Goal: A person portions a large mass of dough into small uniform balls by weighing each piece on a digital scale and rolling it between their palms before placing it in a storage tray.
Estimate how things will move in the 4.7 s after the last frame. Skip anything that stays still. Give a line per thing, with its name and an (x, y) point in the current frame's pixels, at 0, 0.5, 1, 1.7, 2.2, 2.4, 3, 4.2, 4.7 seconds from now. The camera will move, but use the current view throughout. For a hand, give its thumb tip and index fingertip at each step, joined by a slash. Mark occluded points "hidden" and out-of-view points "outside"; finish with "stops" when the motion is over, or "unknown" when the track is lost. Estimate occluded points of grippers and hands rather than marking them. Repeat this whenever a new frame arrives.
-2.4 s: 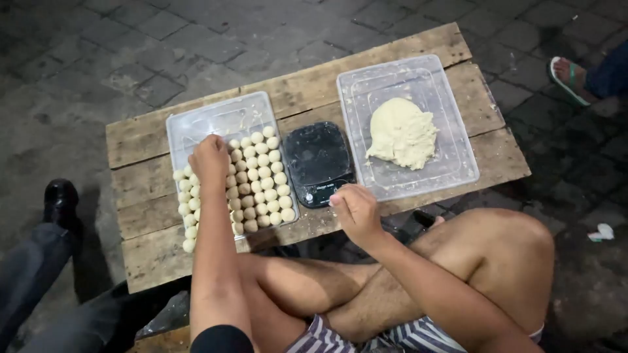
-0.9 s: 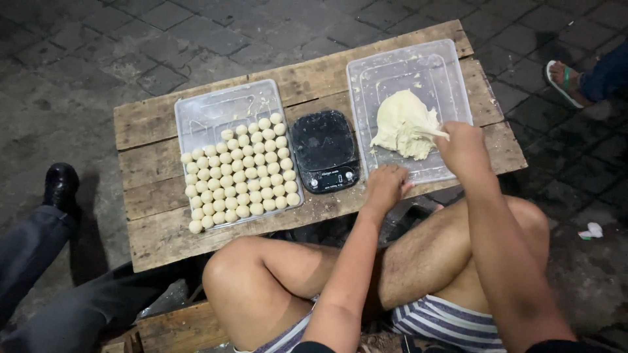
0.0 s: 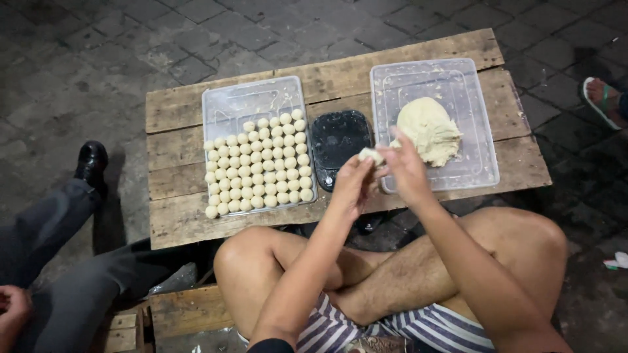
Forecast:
small dough ball: (370, 156) (359, 165) (360, 172) hidden hidden hidden hidden (340, 154) (344, 156)
left hand: (369, 163)/(370, 156) (358, 162)/(361, 160) (365, 177)/(349, 145) (375, 179)/(384, 163) (349, 172)/(362, 152) (354, 178)/(373, 159) (361, 168)/(367, 171) (308, 138)/(314, 141) (344, 155)/(337, 149)
right hand: (391, 150)/(397, 128) (358, 175)/(361, 157) (363, 183)/(356, 161) (376, 170)/(390, 129) (361, 221)/(364, 156) (360, 219)/(365, 152) (380, 170)/(392, 129) (479, 119)/(465, 129) (435, 134)/(425, 120)

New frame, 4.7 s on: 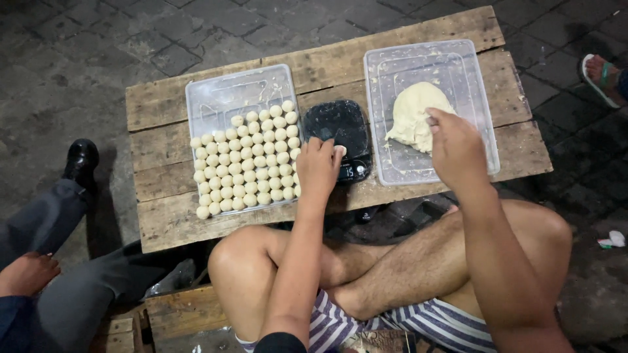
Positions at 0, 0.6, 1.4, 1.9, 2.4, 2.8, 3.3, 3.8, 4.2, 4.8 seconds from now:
small dough ball: (339, 151) (359, 151) hidden hidden hidden hidden (336, 173) hidden hidden hidden
left hand: (340, 150)/(332, 144) (357, 149)/(355, 147) (381, 193)/(379, 173) (385, 189)/(392, 166) (358, 219)/(358, 173) (369, 177)/(373, 154) (328, 153)/(333, 145) (200, 100)/(207, 108) (220, 114)/(226, 117) (237, 116)/(236, 110)
right hand: (437, 128)/(427, 113) (361, 158)/(367, 127) (382, 220)/(389, 140) (359, 244)/(359, 175) (363, 201)/(383, 137) (359, 200)/(370, 137) (342, 198)/(362, 142) (341, 163)/(346, 168) (336, 167)/(339, 169) (334, 169)/(337, 169)

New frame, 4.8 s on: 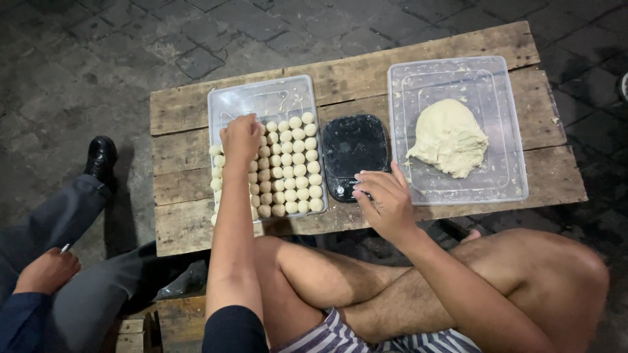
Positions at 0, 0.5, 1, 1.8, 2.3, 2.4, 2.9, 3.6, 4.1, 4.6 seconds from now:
small dough ball: hidden hidden hidden hidden hidden hidden (492, 170) (386, 175) (351, 154) (352, 148)
left hand: (257, 127)/(256, 121) (244, 133)/(246, 128) (311, 145)/(311, 146) (450, 211)/(438, 200) (454, 214)/(442, 193) (453, 213)/(441, 199) (452, 212)/(441, 201) (385, 170)/(387, 166) (354, 156)/(351, 148) (346, 149)/(344, 148)
right hand: (352, 191)/(355, 192) (351, 192)/(354, 192) (374, 189)/(374, 171) (472, 148)/(478, 146) (471, 154)/(479, 150) (480, 154)/(479, 154) (493, 169)/(503, 167) (388, 183)/(386, 174) (413, 162)/(441, 131) (409, 160)/(434, 131)

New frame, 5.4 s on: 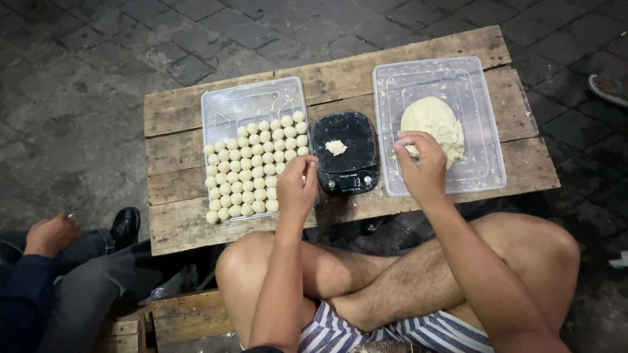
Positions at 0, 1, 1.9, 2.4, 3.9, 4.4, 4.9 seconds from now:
small dough ball: (336, 147) (336, 147) (339, 147) (353, 147) hidden hidden (345, 147)
left hand: (314, 161)/(319, 162) (326, 147)/(328, 141) (339, 150)/(330, 138) (358, 154)/(348, 147) (385, 193)/(381, 165) (368, 182)/(368, 176) (350, 147)/(344, 133)
right hand: (396, 144)/(399, 146) (423, 133)/(422, 132) (435, 132)/(437, 125) (395, 145)/(399, 131) (359, 225)/(362, 164) (358, 192)/(366, 141) (394, 150)/(409, 122)

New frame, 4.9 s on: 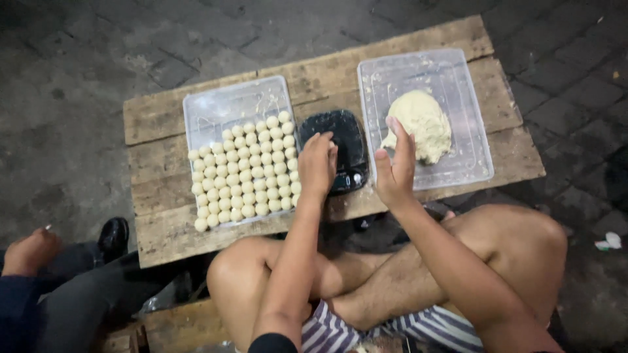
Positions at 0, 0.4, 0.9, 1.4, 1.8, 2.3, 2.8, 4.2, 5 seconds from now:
left hand: (337, 145)/(330, 131) (314, 141)/(307, 127) (307, 145)/(307, 138) (312, 146)/(313, 140) (312, 147)/(313, 140) (319, 147)/(320, 140) (319, 146)/(321, 138) (314, 144)/(316, 137) (314, 142)/(315, 136)
right hand: (380, 147)/(394, 118) (375, 141)/(389, 131) (402, 141)/(401, 132) (389, 148)/(387, 148) (387, 147)/(385, 149) (375, 128)/(374, 128) (338, 149)/(339, 145) (380, 143)/(384, 146) (351, 138)/(354, 131)

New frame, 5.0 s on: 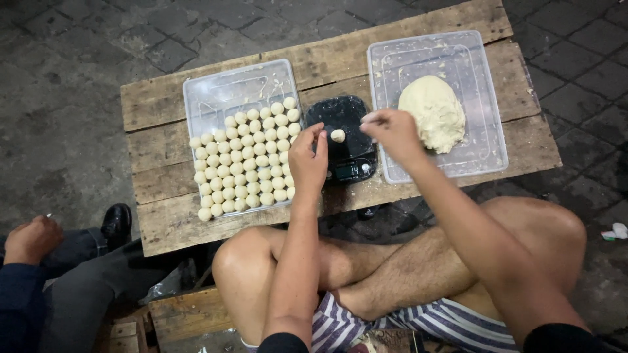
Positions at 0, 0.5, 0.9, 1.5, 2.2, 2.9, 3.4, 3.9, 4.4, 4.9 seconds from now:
right hand: (362, 127)/(365, 120) (348, 129)/(344, 126) (394, 138)/(391, 131) (387, 136)/(389, 136) (345, 136)/(344, 132) (409, 125)/(406, 116) (405, 134)/(404, 126) (392, 138)/(392, 138) (369, 123)/(369, 120) (345, 131)/(340, 127)

